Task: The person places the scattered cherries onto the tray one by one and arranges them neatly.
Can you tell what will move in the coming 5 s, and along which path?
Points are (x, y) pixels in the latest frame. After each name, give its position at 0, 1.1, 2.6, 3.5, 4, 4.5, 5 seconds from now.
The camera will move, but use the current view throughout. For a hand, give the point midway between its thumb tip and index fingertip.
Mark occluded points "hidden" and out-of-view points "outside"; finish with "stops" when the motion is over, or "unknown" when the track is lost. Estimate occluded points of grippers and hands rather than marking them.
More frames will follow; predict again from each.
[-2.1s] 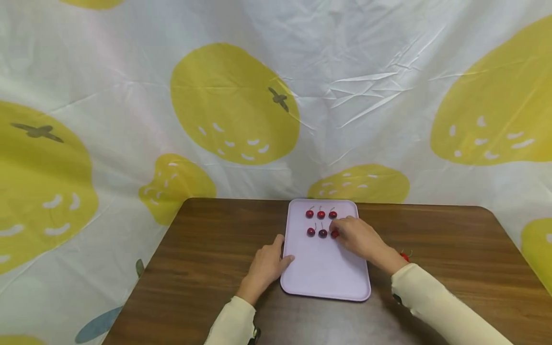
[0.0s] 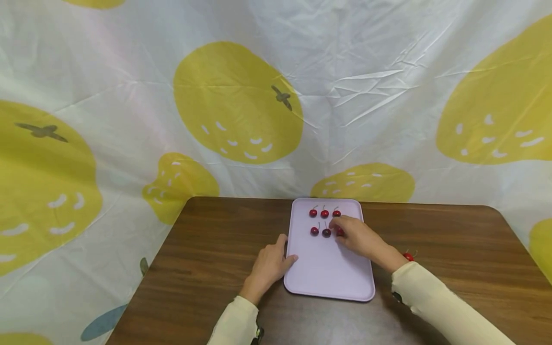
red cherry: hidden hidden hidden (384, 250) (381, 247) (354, 239) (324, 241)
right hand: (333, 230) (333, 226) (353, 216) (376, 244) (375, 246) (349, 237) (323, 240)

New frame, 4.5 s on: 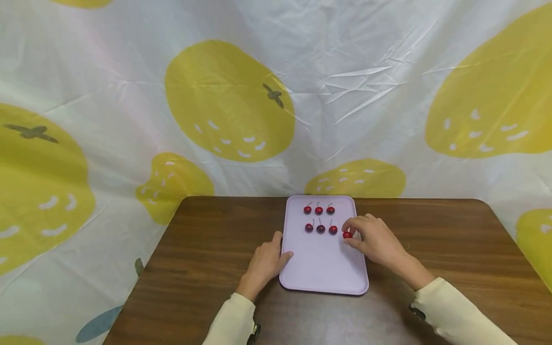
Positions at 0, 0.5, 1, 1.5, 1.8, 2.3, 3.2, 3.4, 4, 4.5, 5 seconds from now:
red cherry: (348, 235) (319, 238) (311, 241) (309, 244) stops
right hand: (343, 233) (317, 236) (310, 240) (307, 244) (307, 244) (307, 243) (361, 232) (374, 237) (382, 244) stops

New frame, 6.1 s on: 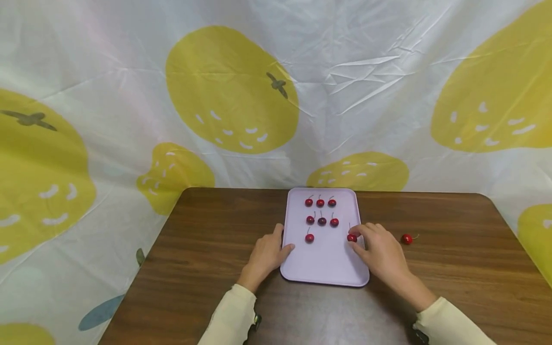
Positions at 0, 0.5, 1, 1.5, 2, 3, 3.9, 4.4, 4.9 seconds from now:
dark red cherry: (352, 238) (332, 237) (324, 237) stops
red cherry: (406, 239) (406, 239) (406, 239) (406, 239) (406, 239) hidden (406, 238) (404, 236) (392, 234)
right hand: (349, 236) (330, 235) (323, 235) (322, 236) (322, 236) (375, 221) (400, 235) (397, 234) (388, 232)

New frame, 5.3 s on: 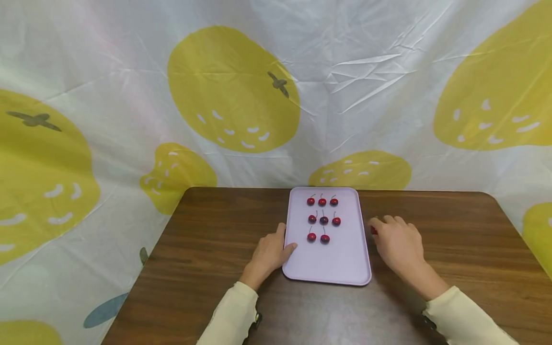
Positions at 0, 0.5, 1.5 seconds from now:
red cherry: (374, 231) (349, 238) (338, 240)
right hand: (370, 228) (347, 234) (337, 237)

